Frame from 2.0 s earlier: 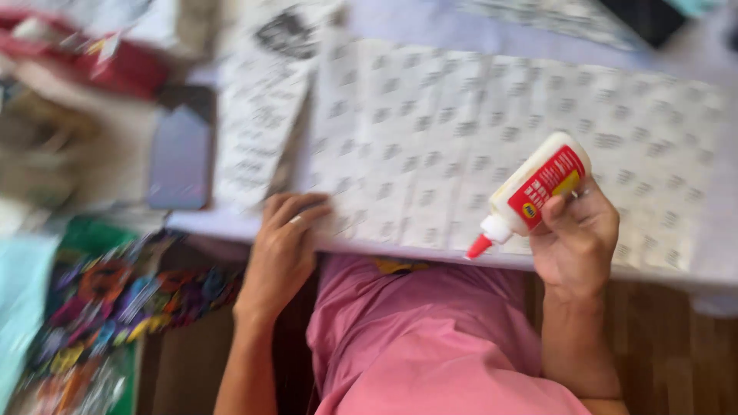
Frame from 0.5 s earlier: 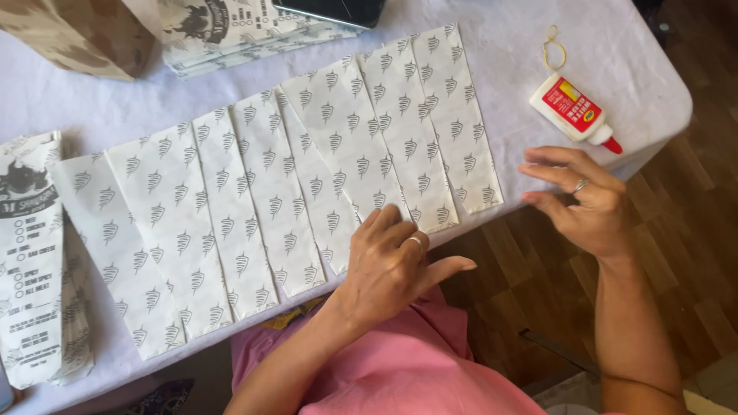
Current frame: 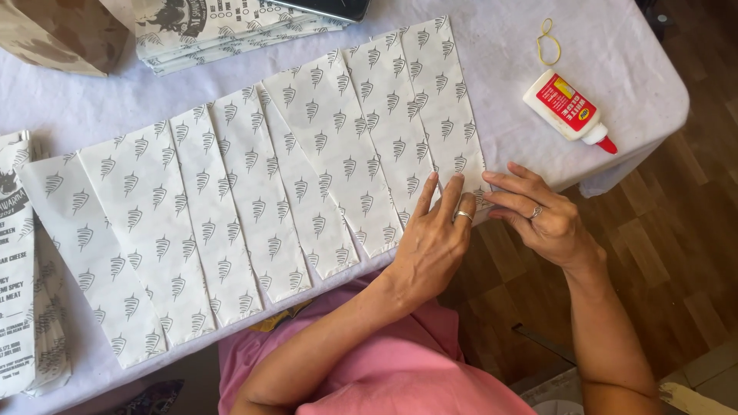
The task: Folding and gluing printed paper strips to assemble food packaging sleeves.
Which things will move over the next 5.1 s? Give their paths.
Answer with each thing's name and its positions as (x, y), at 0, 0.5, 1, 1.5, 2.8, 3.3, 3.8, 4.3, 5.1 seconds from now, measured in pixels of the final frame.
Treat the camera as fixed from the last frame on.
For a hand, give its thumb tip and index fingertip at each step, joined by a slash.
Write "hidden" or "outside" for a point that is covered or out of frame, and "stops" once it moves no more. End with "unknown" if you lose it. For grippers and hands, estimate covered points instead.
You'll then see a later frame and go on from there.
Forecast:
left hand: (468, 223)/(474, 201) (466, 221)/(461, 224) (462, 217)/(460, 223) (462, 212)/(457, 214) (458, 216)/(455, 210) (469, 210)/(460, 201) (455, 217)/(458, 209) (460, 216)/(462, 205) (455, 218)/(462, 200)
right hand: (488, 206)/(484, 195) (489, 206)/(489, 207) (484, 202)/(489, 204) (483, 200)/(490, 199) (478, 196)/(495, 186) (481, 192)/(492, 187) (467, 198)/(491, 186) (478, 193)/(489, 188) (474, 191)/(488, 188)

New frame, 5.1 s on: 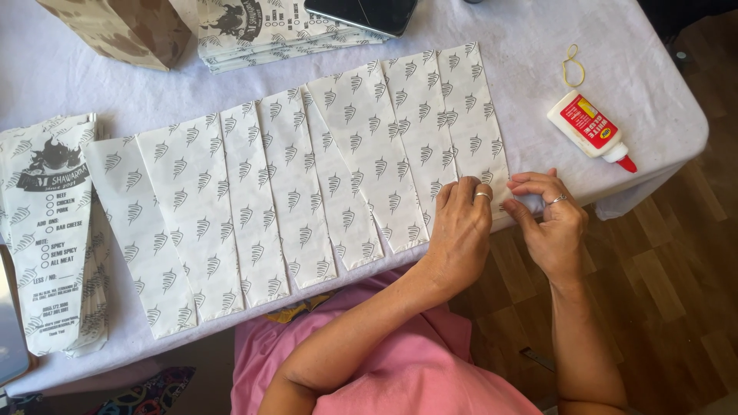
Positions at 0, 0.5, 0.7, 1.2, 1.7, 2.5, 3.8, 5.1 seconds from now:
left hand: (478, 223)/(487, 205) (483, 225)/(494, 211) (460, 229)/(475, 221) (444, 242)/(446, 232) (449, 240)/(445, 242) (445, 233)/(443, 231) (441, 235)/(448, 226) (420, 250)/(419, 223)
right hand: (501, 196)/(514, 194) (499, 198)/(514, 193) (512, 197)/(516, 191) (462, 234)/(458, 223) (471, 231)/(468, 229) (459, 223)/(473, 223) (461, 212)/(468, 217) (432, 240)/(425, 225)

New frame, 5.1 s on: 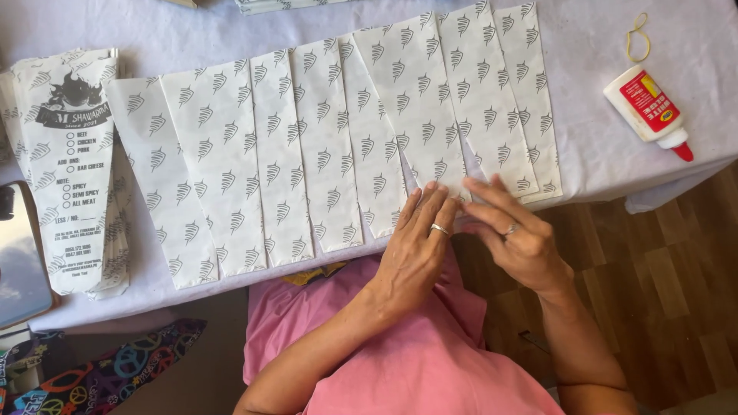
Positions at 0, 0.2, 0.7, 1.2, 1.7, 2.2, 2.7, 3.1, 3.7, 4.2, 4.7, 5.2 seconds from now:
white patterned paper sleeve: (489, 101) (487, 118) stops
white patterned paper sleeve: (417, 110) (418, 112) (420, 116) (421, 117) (419, 117) (418, 116) (414, 124) (445, 111) (456, 108) stops
white patterned paper sleeve: (371, 156) (371, 156) (371, 156) (371, 156) (371, 156) (371, 156) (371, 156) (383, 123) (389, 128) (389, 127) stops
left hand: (451, 226)/(455, 198) (444, 225)/(447, 204) (449, 227)/(441, 229) (444, 221)/(437, 225) (435, 225)/(437, 212) (437, 225)/(444, 210) (429, 232)/(441, 214) (435, 241)/(420, 199) (402, 239)/(405, 236) (404, 227)/(398, 235) (403, 231)/(400, 221) (406, 217)/(399, 198)
right hand: (466, 216)/(461, 200) (463, 220)/(459, 207) (474, 216)/(471, 215) (466, 209)/(474, 211) (463, 203)/(467, 197) (473, 200)/(468, 199) (470, 198)/(466, 195) (456, 212)/(458, 189) (429, 230)/(426, 224) (430, 220)/(434, 223) (414, 214)/(423, 197) (425, 210)/(425, 199)

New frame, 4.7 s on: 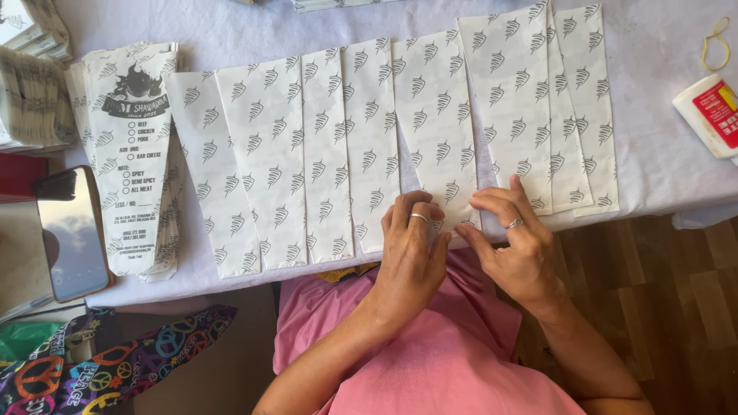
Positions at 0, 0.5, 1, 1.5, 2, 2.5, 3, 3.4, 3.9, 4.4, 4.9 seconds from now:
white patterned paper sleeve: (436, 129) (428, 128) (422, 135) (438, 130) (449, 130) stops
white patterned paper sleeve: (372, 144) (372, 144) (372, 144) (374, 132) (390, 133) (391, 134) (392, 136) (390, 139) (376, 147) (384, 145) (384, 145)
white patterned paper sleeve: (327, 154) (327, 154) (327, 154) (327, 154) (327, 154) (327, 154) (327, 154) (327, 154) (327, 154) (327, 154) (363, 137)
left hand: (444, 237)/(442, 226) (450, 223)/(444, 203) (434, 237)/(443, 212) (449, 241)/(411, 196) (421, 243)/(416, 220) (407, 249)/(406, 252) (410, 238)/(403, 243) (404, 242)/(403, 224) (397, 238)/(398, 215) (370, 227)/(365, 209) (417, 240)/(394, 193)
right hand: (459, 221)/(470, 204) (471, 217)/(473, 206) (471, 217)/(469, 207) (465, 223)/(456, 204) (440, 237)/(429, 228) (440, 241)/(439, 238) (433, 230)/(442, 235) (435, 230)/(439, 222) (436, 227)/(437, 222) (442, 226)/(435, 217) (437, 230)/(433, 214)

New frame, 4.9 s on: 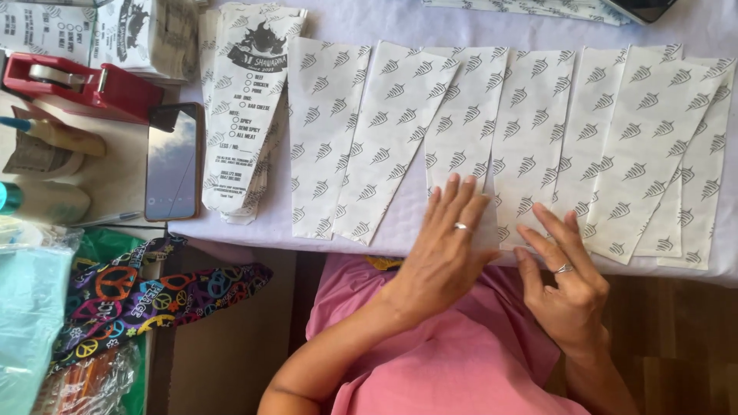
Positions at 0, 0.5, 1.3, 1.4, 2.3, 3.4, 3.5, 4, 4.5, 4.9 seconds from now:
white patterned paper sleeve: (464, 138) (464, 144) (464, 141) (463, 142) (457, 154) (480, 151) stops
white patterned paper sleeve: (390, 141) (390, 141) (390, 141) (390, 141) (390, 141) (429, 143) (426, 142) (415, 144) stops
left hand: (491, 249)/(484, 199) (442, 253)/(443, 246) (443, 242)/(433, 242) (441, 244)/(434, 239) (435, 238)/(438, 226) (404, 259)/(410, 220) (401, 251)/(407, 225) (400, 251)/(402, 250) (405, 240)/(396, 244) (402, 243)/(394, 238)
right hand: (518, 243)/(520, 227) (466, 252)/(467, 243) (466, 239)/(474, 245) (461, 238)/(471, 240) (452, 240)/(462, 230) (417, 254)/(419, 243) (416, 250)/(418, 241) (427, 251)/(427, 248) (425, 241)/(432, 246) (415, 236)/(425, 230)

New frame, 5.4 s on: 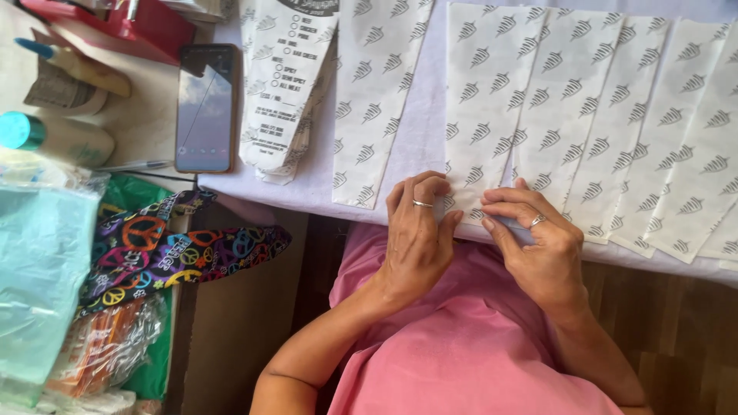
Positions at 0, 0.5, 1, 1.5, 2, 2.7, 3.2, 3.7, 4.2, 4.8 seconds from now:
white patterned paper sleeve: (484, 110) (487, 111) (525, 110) stops
white patterned paper sleeve: (374, 98) (374, 98) (448, 99) (449, 103) stops
left hand: (461, 211)/(446, 190) (430, 201)/(441, 188) (486, 221)/(469, 168) (418, 224)/(423, 198) (412, 220)/(418, 216) (418, 213)/(407, 201) (418, 206)/(409, 176) (416, 203)/(405, 181) (421, 206)/(405, 180) (405, 205)/(417, 187)
right hand: (479, 213)/(480, 207) (480, 215)/(481, 207) (516, 218)/(512, 202) (434, 221)/(436, 210) (444, 221)/(445, 220) (438, 212)/(443, 203) (443, 213)/(439, 201) (428, 208)/(440, 197) (445, 208)/(441, 199) (509, 207)/(514, 190)

